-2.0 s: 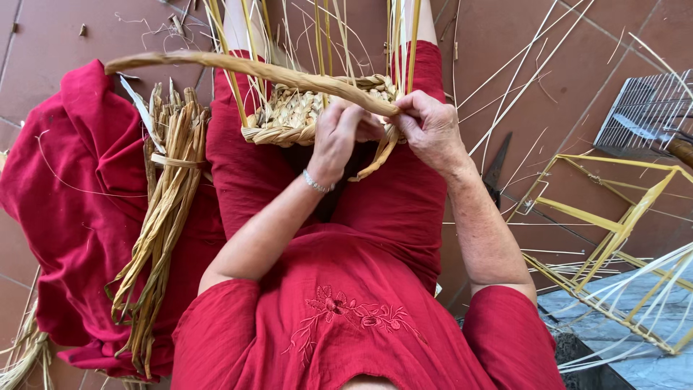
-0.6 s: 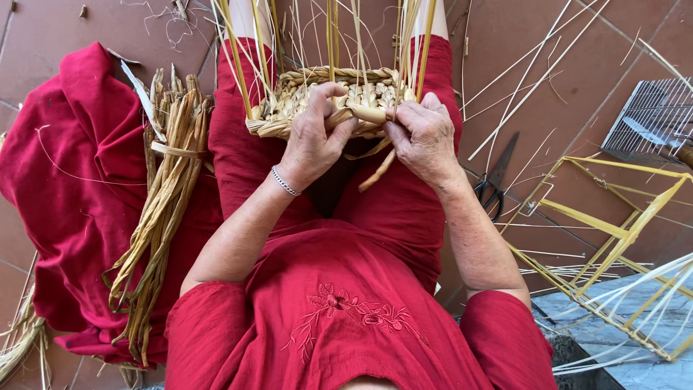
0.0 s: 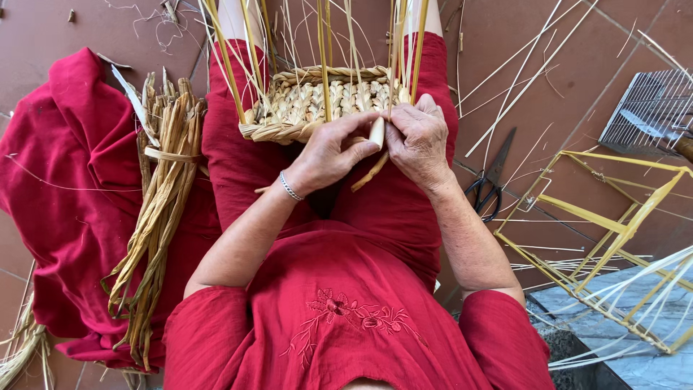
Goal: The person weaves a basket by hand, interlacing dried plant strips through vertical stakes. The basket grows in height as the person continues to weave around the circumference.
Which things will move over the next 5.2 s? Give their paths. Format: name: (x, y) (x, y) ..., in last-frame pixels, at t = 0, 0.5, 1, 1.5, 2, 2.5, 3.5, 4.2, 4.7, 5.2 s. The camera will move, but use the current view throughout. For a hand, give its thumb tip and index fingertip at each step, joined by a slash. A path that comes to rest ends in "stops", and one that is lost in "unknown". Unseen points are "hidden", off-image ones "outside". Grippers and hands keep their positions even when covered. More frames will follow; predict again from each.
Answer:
woven basket with upright stakes: (323, 103) (324, 104) (328, 102) (327, 104) (327, 102) (328, 104) (335, 105) (327, 106) (332, 106) (360, 102)
dried plant strip: (376, 132) (362, 136) (341, 129) (303, 147) (313, 141) (290, 152) (348, 178) (352, 180) (357, 182) (350, 179)
dried plant strip: hidden hidden hidden hidden hidden hidden hidden hidden (189, 103) (179, 71)
left hand: (374, 145)/(375, 112) (380, 130)/(378, 118) (333, 132)/(327, 128) (353, 160)/(354, 143) (374, 161)/(375, 154) (367, 124)/(362, 118) (338, 131)/(340, 122) (181, 117)/(181, 115) (177, 75)/(171, 73) (326, 76)/(310, 57)
right hand: (386, 121)/(384, 117) (388, 122)/(385, 119) (397, 105)/(398, 104) (393, 101)/(405, 79) (395, 117)/(387, 105) (391, 123)/(388, 114) (379, 115)/(379, 108) (389, 111)/(393, 105) (394, 121)/(396, 113) (393, 118)/(395, 111)

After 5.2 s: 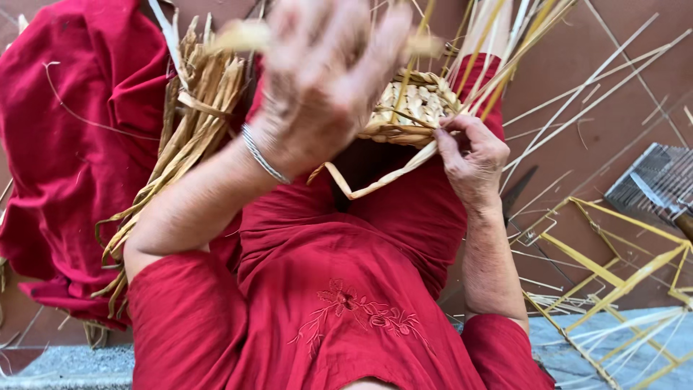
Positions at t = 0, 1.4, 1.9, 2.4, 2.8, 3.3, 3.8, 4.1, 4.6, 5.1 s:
woven basket with upright stakes: (409, 106) (392, 97) (381, 94) (384, 93) (383, 95) (386, 93) (380, 94) (386, 96) (382, 100) (381, 100)
dried plant strip: (260, 37) (269, 95) (272, 127) (273, 152) (262, 149) (271, 155) (313, 102) (306, 107) (309, 55) (308, 83)
left hand: (410, 79)/(399, 55) (397, 115)/(400, 91) (416, 101)/(412, 97) (377, 114)/(383, 95) (358, 140)/(352, 137) (329, 180)/(325, 171) (301, 102)/(278, 91) (257, 111)/(254, 103) (270, 39)/(270, 25) (285, 57)/(266, 49)
right hand: (439, 130)/(444, 123) (424, 132)/(423, 114) (434, 116)/(434, 109) (416, 126)/(415, 117) (411, 109)/(418, 116) (412, 106)/(410, 99) (400, 130)/(399, 111) (411, 123)/(410, 111) (408, 125)/(409, 115) (411, 115)/(411, 110)

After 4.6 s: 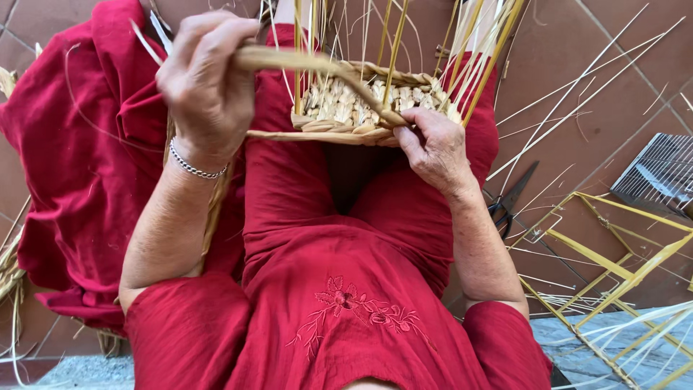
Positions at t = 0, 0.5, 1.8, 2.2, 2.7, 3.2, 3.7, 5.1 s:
dried plant strip: (298, 61) (299, 88) (394, 53) (375, 62) (379, 64) (380, 64) (338, 83) (229, 170)
left hand: (257, 47)/(256, 34) (272, 63)/(254, 56) (381, 90)/(377, 75) (356, 136)/(349, 116) (366, 115)/(358, 114) (361, 121)/(354, 97) (307, 147)/(307, 143) (367, 131)/(367, 125)
right hand: (401, 127)/(401, 116) (404, 117)/(404, 112) (396, 118)/(391, 109) (395, 115)/(397, 90) (382, 109)/(389, 95) (384, 109)/(390, 92) (387, 108)/(398, 85) (410, 107)/(410, 94)

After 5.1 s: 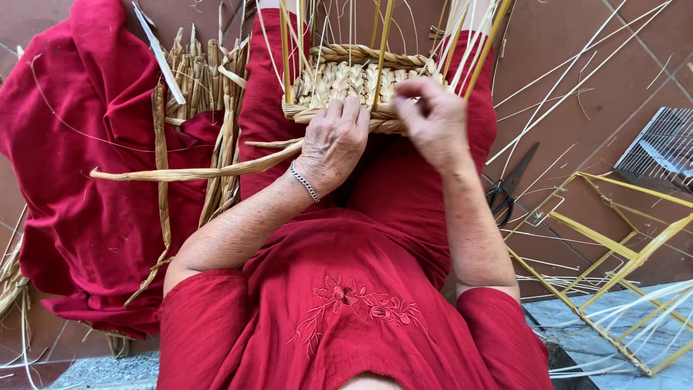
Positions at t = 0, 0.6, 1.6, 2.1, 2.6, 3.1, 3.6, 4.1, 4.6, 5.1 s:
dried plant strip: (217, 171) (220, 189) (212, 129) (217, 141) (216, 150) (213, 160) (220, 188) (260, 174) (259, 177) (283, 170)
dried plant strip: hidden hidden hidden hidden hidden hidden hidden hidden (205, 136) (184, 168)
left hand: (357, 125)/(357, 118) (361, 133)/(351, 133) (318, 125)/(321, 114) (358, 109)/(350, 107) (328, 137)/(335, 112) (303, 132)/(301, 122) (312, 167)/(303, 157) (237, 107)/(228, 108) (194, 143)/(197, 134) (258, 126)/(247, 101)
right hand: (401, 98)/(400, 85) (369, 98)/(380, 98) (363, 126)/(359, 107) (375, 120)/(369, 113) (359, 117)/(354, 114) (361, 107)/(365, 99) (355, 104)/(356, 101) (361, 101)/(368, 88) (362, 103)/(377, 78) (362, 114)/(366, 108)

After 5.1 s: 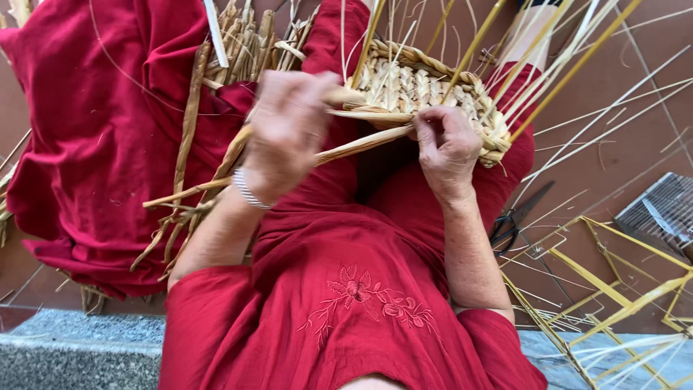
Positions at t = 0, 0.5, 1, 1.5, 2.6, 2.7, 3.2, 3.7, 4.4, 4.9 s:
woven basket with upright stakes: (424, 100) (431, 99) (431, 100) (435, 101) (443, 102) (443, 101) (440, 102) (434, 102) (438, 103) (442, 100)
dried plant strip: (325, 156) (266, 159) (278, 160) (264, 62) (341, 55) (340, 57) (295, 74) (256, 125) (254, 118) (252, 113)
dried plant strip: (247, 132) (309, 115) (314, 110) (366, 117) (366, 144) (364, 159) (339, 169) (330, 171) (283, 85) (308, 97)
left hand: (329, 107)/(326, 80) (410, 121)/(404, 107) (382, 149)/(385, 123) (367, 94)/(362, 93) (352, 74)/(373, 85) (357, 103)/(380, 114) (354, 100)/(352, 92) (349, 113)/(337, 110) (349, 99)/(336, 87) (401, 97)/(393, 84)
right hand: (418, 118)/(424, 114) (414, 133)/(422, 131) (419, 106)/(430, 87) (405, 126)/(406, 109) (411, 112)/(412, 101) (408, 111)/(411, 101) (394, 115)/(402, 113) (401, 107)/(410, 113) (390, 128)/(391, 110) (403, 126)/(410, 111)

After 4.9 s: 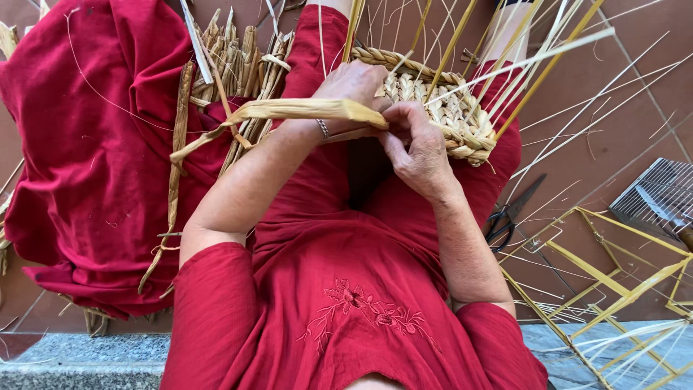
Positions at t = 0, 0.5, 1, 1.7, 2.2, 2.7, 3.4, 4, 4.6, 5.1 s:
woven basket with upright stakes: (420, 103) (416, 110) (416, 105) (417, 107) (418, 105) (413, 107) (423, 117) (413, 115) (417, 110) (422, 106)
dried plant strip: (233, 128) (259, 150) (305, 157) (264, 159) (258, 49) (367, 47) (396, 26) (378, 50) (373, 40) (305, 42)
dried plant strip: (287, 108) (265, 73) (236, 112) (245, 109) (219, 73) (255, 75) (244, 91) (225, 127) (227, 127) (232, 136)
left hand: (381, 102)/(372, 90) (362, 135)/(363, 127) (340, 111)/(323, 112) (351, 164)/(334, 149) (336, 79)/(343, 68) unknown
right hand: (382, 131)/(388, 116) (376, 113)/(373, 105) (369, 110)/(371, 110) (368, 98)/(358, 85) (360, 106)/(361, 97) (375, 92)/(381, 75) (373, 97)/(368, 90) (368, 124)/(364, 102) (375, 117)/(373, 98) (387, 96)/(383, 79)

